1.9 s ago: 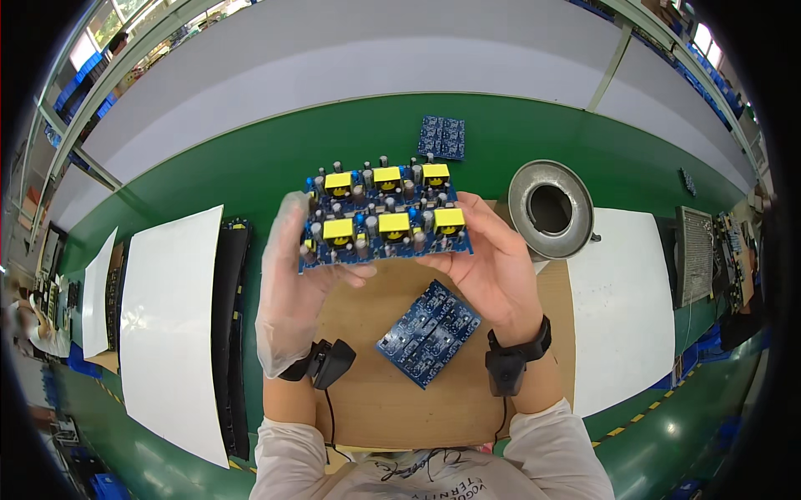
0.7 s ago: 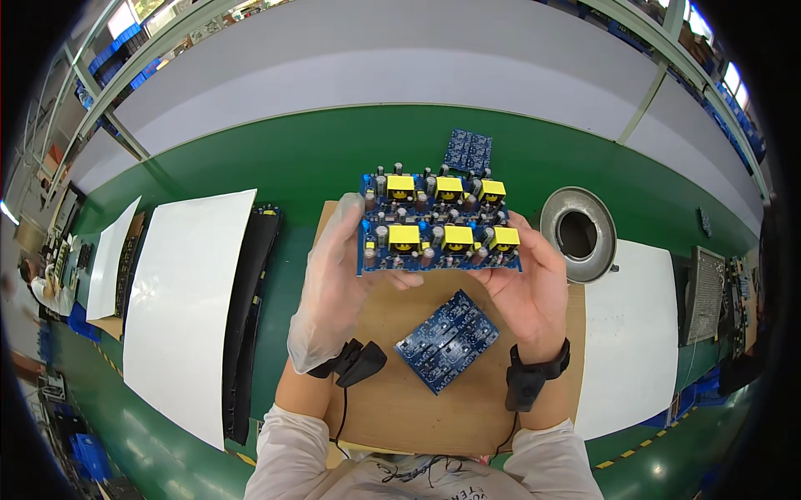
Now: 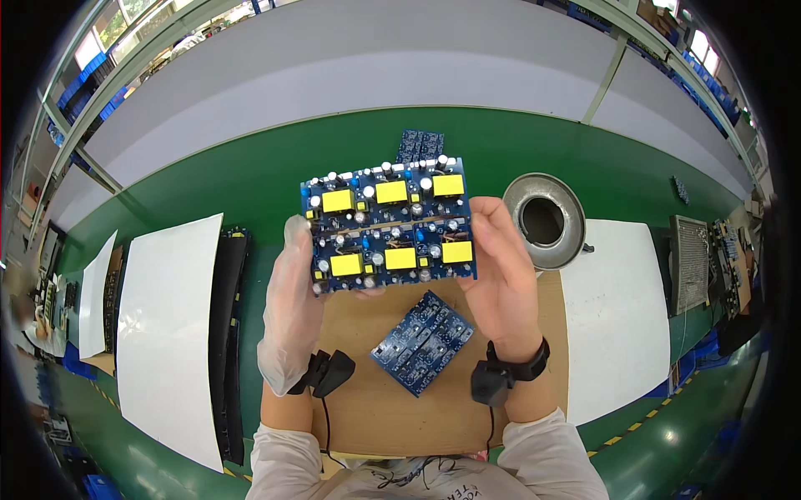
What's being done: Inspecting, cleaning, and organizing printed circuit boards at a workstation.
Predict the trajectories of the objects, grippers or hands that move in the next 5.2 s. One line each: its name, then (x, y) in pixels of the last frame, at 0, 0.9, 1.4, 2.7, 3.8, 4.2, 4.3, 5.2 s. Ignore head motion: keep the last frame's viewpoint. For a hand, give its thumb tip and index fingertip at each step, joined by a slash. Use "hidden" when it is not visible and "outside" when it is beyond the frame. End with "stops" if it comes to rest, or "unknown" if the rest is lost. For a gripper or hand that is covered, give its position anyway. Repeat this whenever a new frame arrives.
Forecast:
blue circuit board with yellow transformers: (388, 226) (381, 226) (388, 223) (541, 187) (294, 493) outside outside (303, 469)
blue circuit board panel: (421, 146) (421, 146) (421, 146) (389, 156) (383, 255) stops
left hand: (304, 232)/(345, 226) (291, 221)/(338, 215) (304, 204)/(345, 207) (368, 163)/(372, 169) outside/(278, 466) outside outside (358, 434)/(356, 431)
right hand: (474, 226)/(459, 206) (452, 229)/(449, 201) (464, 203)/(436, 201) (594, 200)/(572, 189) (303, 457)/(275, 430) (251, 468)/(248, 451) (250, 466)/(248, 451) (264, 441)/(263, 430)

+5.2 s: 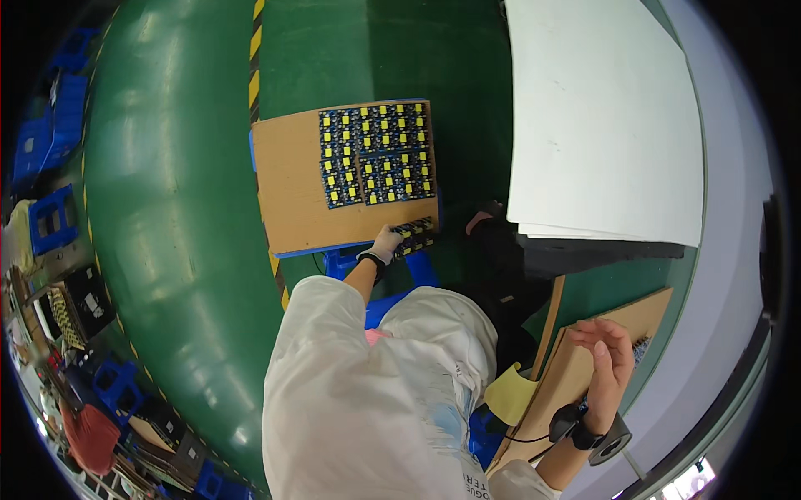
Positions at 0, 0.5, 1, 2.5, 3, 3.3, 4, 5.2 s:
blue circuit board with yellow transformers: (412, 236) (411, 227) (423, 220) (425, 213) (428, 229) stops
blue circuit board with yellow transformers: (380, 179) (380, 179) (380, 179) (380, 179) (380, 179) (380, 179) (382, 179) (593, 472)
left hand: (402, 236)/(399, 228) (409, 227)/(404, 217) (413, 221)/(407, 215) (382, 213)/(374, 207) (377, 210)/(371, 206) (369, 190)/(374, 192) (364, 193)/(374, 196) (590, 404)/(592, 385)
right hand: (598, 341)/(596, 321) (600, 335)/(596, 317) (595, 331)/(593, 314) (587, 369)/(593, 351) (591, 378)/(595, 363) (594, 373)/(597, 359) (597, 365)/(598, 354) (597, 429)/(612, 392)

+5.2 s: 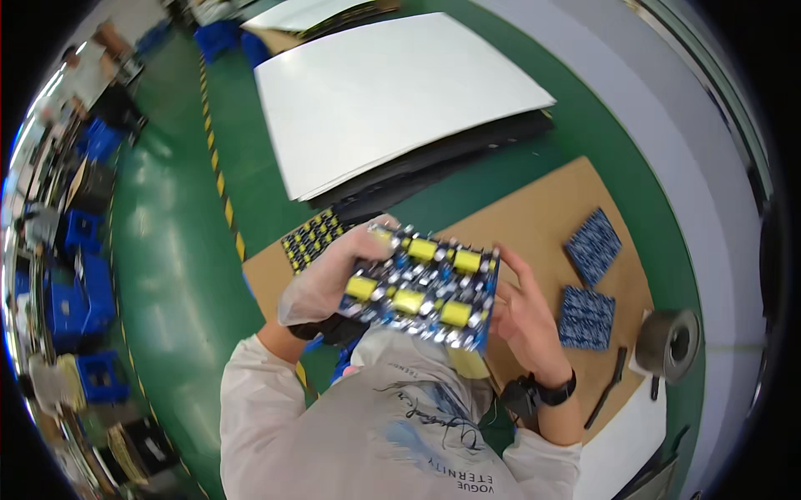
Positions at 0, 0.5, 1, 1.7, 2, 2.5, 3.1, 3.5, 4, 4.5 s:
blue circuit board with yellow transformers: (421, 286) (607, 283) (609, 264) (613, 234) (603, 230) (527, 172) (364, 99) (353, 110) hidden hidden
large white cover sheet: (394, 97) (394, 97) (394, 97) (394, 97) (398, 86) (389, 33) (375, 44) (377, 50) (380, 162) (380, 162)
left hand: (390, 247)/(406, 243) (553, 207)/(563, 227) (560, 198)/(571, 226) (425, 147)/(430, 103) (394, 133)/(405, 110) (338, 58)/(354, 40) (301, 60)/(323, 45) (315, 70)/(340, 52) (427, 214)/(430, 176) (413, 277)/(415, 267)
right hand: (511, 292)/(502, 253) (634, 271)/(618, 258) (622, 261)/(605, 254) (632, 257)/(626, 242) (610, 256)/(616, 239) (543, 187)/(554, 155) (383, 143)/(393, 141) (393, 129)/(402, 126) (508, 192)/(493, 183) (612, 272)/(615, 269)

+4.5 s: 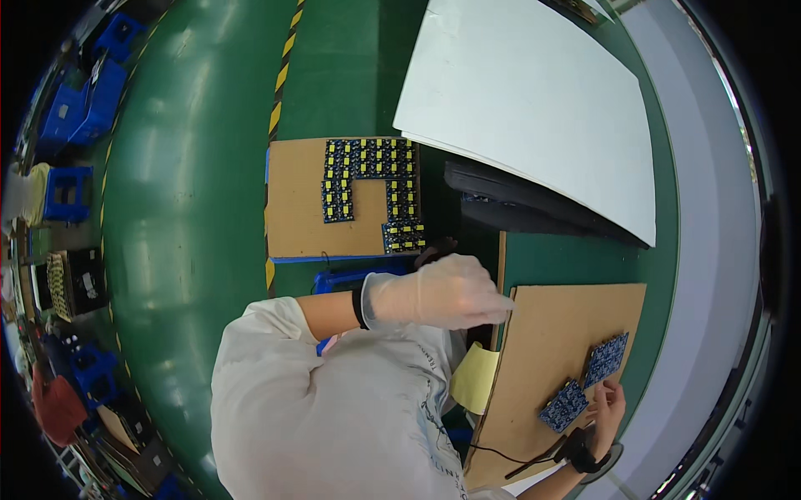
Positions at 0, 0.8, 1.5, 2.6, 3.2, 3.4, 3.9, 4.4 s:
blue circuit board with yellow transformers: (403, 236) (405, 248) hidden (361, 207) hidden hidden hidden hidden
blue circuit board panel: (563, 405) (563, 405) (563, 405) (563, 405) (563, 405) (574, 395) (570, 401) (585, 412)
left hand: (488, 312)/(496, 305) (392, 239)/(385, 238) (387, 241)/(386, 237) (360, 227)/(364, 246) (405, 265)/(407, 266) (497, 344)/(499, 336) (627, 363)/(618, 361) (620, 312)/(613, 312)
right hand: (603, 384)/(604, 381) (615, 434)/(614, 435) (627, 416)/(627, 418) (623, 425)/(623, 425) (580, 402)/(590, 397) (571, 405)/(578, 401) (570, 396)/(568, 400) (584, 402)/(577, 407)

